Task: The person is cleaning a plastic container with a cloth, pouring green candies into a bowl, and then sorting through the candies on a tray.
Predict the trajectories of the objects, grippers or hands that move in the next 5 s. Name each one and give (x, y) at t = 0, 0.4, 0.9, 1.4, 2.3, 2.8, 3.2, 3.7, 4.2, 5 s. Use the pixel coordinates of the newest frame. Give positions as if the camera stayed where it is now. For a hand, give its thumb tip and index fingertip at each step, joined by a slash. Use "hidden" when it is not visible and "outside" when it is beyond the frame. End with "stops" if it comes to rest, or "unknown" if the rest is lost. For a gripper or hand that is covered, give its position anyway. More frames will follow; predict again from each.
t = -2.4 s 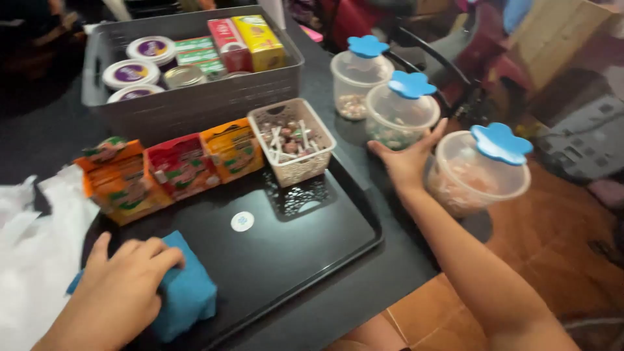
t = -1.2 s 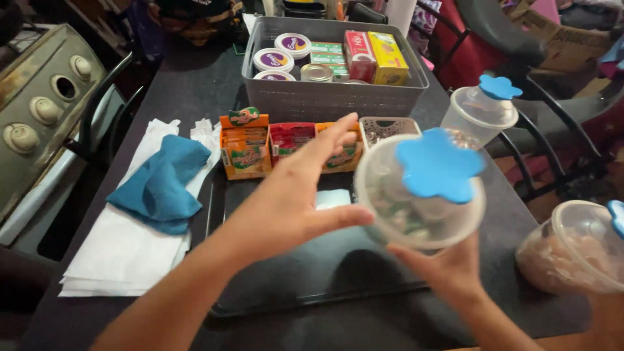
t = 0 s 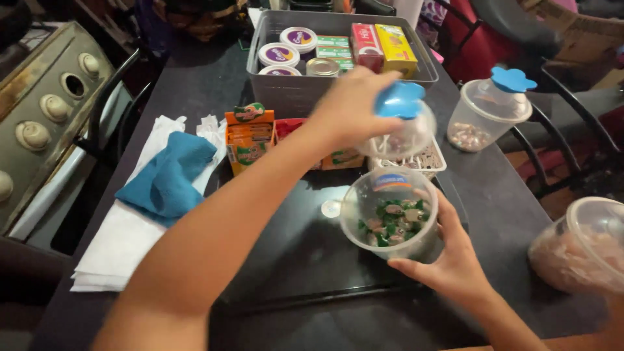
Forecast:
clear plastic container: (391, 214) (391, 216) (348, 207) (269, 188) (316, 182) (340, 175) (297, 185) (299, 178) (293, 175) (304, 179)
clear lid with blue flower top: (398, 121) (409, 134) (400, 127) stops
blue cloth: (170, 178) (170, 178) (170, 178) (170, 178) (170, 178) (170, 178) (170, 178) (166, 169) (182, 164) (212, 65)
bunch of green wrapped candies: (394, 222) (394, 226) (364, 218) (280, 197) (295, 192) (318, 210) stops
left hand: (400, 127)/(399, 74) (403, 132)/(417, 98) (249, 157)/(257, 152) (220, 166)/(251, 161) (297, 239)/(296, 214) (296, 225)/(287, 211) (299, 220)/(312, 213) (304, 215)/(307, 200) (296, 211)/(301, 196) (297, 216)/(311, 204)
right hand: (393, 261)/(427, 187) (395, 260)/(428, 187) (353, 248)/(368, 175) (274, 228)/(271, 157) (325, 212)/(302, 150) (363, 215)/(322, 149) (275, 220)/(261, 154) (138, 219)/(132, 200) (162, 210)/(163, 205) (229, 21)/(244, 28)

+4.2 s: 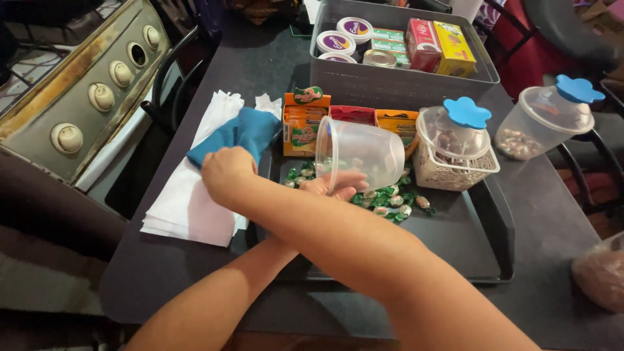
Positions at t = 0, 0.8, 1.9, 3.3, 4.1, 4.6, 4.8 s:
clear plastic container: (359, 156) (372, 160) (442, 158) (417, 159) (424, 74) (417, 113) (420, 107)
blue cloth: (239, 137) (298, 41) (435, 134) (427, 131) (422, 135) (457, 117) (457, 119)
left hand: (358, 190)/(364, 177) (361, 194)/(375, 184) (425, 140)/(441, 151) (439, 192)/(444, 161) (421, 124)/(437, 112) (443, 147)/(443, 96) (437, 136)/(431, 89)
right hand: (219, 177)/(220, 172) outside/(344, 7) (417, 144)/(418, 76) (459, 122)/(415, 99) (427, 148)/(478, 104) (494, 104)/(490, 57) (474, 133)/(483, 87)

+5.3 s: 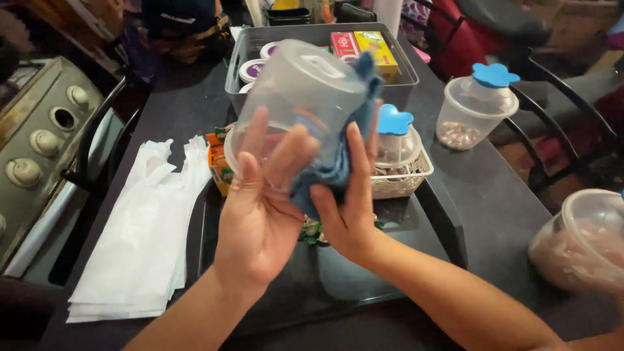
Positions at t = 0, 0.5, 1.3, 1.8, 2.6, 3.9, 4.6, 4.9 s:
clear plastic container: (295, 117) (308, 130) (334, 148) (346, 179) (332, 175) (321, 172) (304, 213) (344, 258)
blue cloth: (343, 146) (376, 144) (326, 155) (323, 172) (312, 174) (288, 170) (335, 172) (346, 165)
left hand: (245, 159)/(261, 116) (263, 147)/(279, 130) (264, 129)/(301, 132) (325, 195)/(296, 121) (322, 181)/(290, 128) (279, 163)/(271, 114) (274, 159)/(257, 93) (311, 228)/(307, 262)
right hand: (319, 183)/(353, 131) (365, 118)/(336, 111) (392, 171)/(369, 162) (407, 200)/(386, 185) (384, 220)/(370, 197) (302, 240)/(277, 175) (342, 174)/(345, 154) (374, 155)/(371, 162)

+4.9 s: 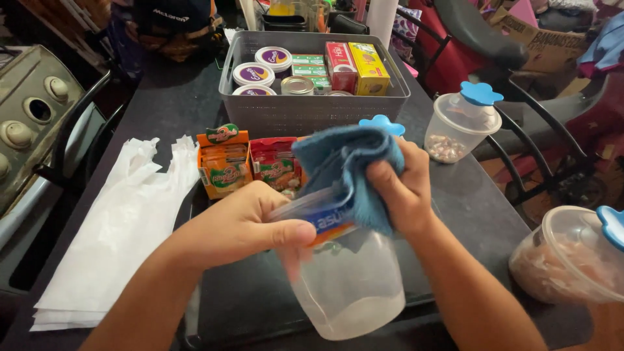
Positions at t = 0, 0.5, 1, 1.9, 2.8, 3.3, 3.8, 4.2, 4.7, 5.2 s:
clear plastic container: (341, 263) (324, 174) (280, 129) (287, 130) (315, 235) (317, 265) (315, 271) (310, 262) (302, 266) (301, 265)
blue cloth: (349, 171) (359, 110) (328, 160) (364, 136) (453, 180) (447, 193) stops
left hand: (312, 233)/(305, 267) (239, 141)/(279, 144) (204, 147)/(247, 127) (322, 193)/(305, 193) (302, 293)/(297, 293) (281, 310)/(290, 320) (299, 345)/(303, 255) (295, 319)/(267, 200) (287, 329)/(268, 209) (286, 327)/(269, 210)
right hand: (373, 162)/(368, 169) (373, 156)/(372, 138) (298, 213)/(337, 170) (367, 130)/(338, 125) (451, 175)/(454, 166) (350, 216)/(338, 209) (329, 200)/(325, 196) (320, 231)/(323, 224) (315, 197)/(309, 194) (315, 206)/(311, 201)

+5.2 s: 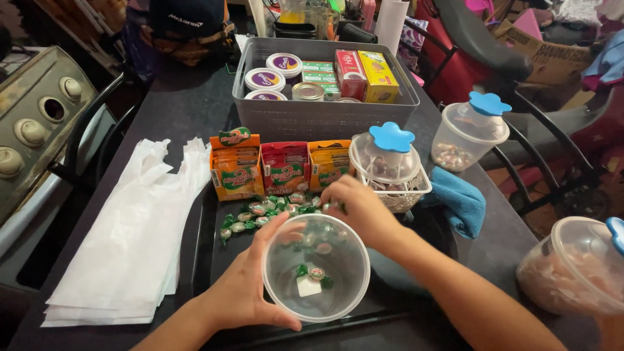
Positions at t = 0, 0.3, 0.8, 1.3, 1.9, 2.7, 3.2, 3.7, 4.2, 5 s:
left hand: (301, 330)/(284, 212) (301, 324)/(284, 210) (300, 322)/(280, 210) stops
right hand: (326, 210)/(323, 206) (325, 244)/(325, 227) (330, 234)/(332, 223) (332, 228)/(332, 218) (329, 193)/(319, 198) (333, 199)/(330, 196) (323, 226)/(319, 211) (327, 224)/(329, 206) (329, 215)/(323, 206) (323, 198)/(317, 201)

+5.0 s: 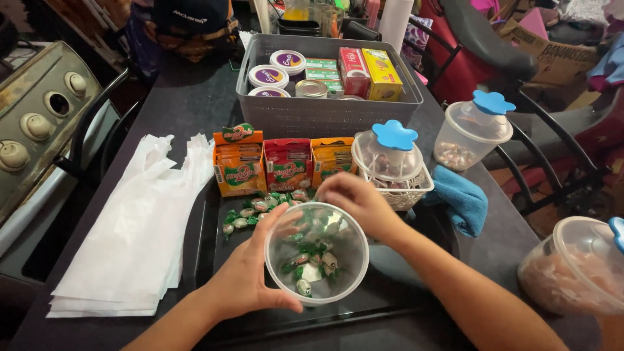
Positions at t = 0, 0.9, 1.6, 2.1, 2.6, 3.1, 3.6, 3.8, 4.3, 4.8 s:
left hand: (301, 311)/(285, 205) (302, 313)/(285, 204) (303, 310)/(285, 203) (287, 317)/(284, 206) (286, 311)/(279, 199) (272, 223)/(256, 225) (315, 239)/(311, 234) (316, 180)/(310, 188) (308, 183)/(302, 185) (302, 192)/(304, 183)
right hand: (326, 194)/(320, 197) (314, 219)/(304, 214) (336, 200)/(331, 212) (312, 244)/(293, 234) (342, 191)/(331, 192) (370, 209)/(334, 181) (334, 304)/(356, 192) (342, 311)/(351, 197) (344, 311)/(347, 200) (344, 311)/(343, 203)

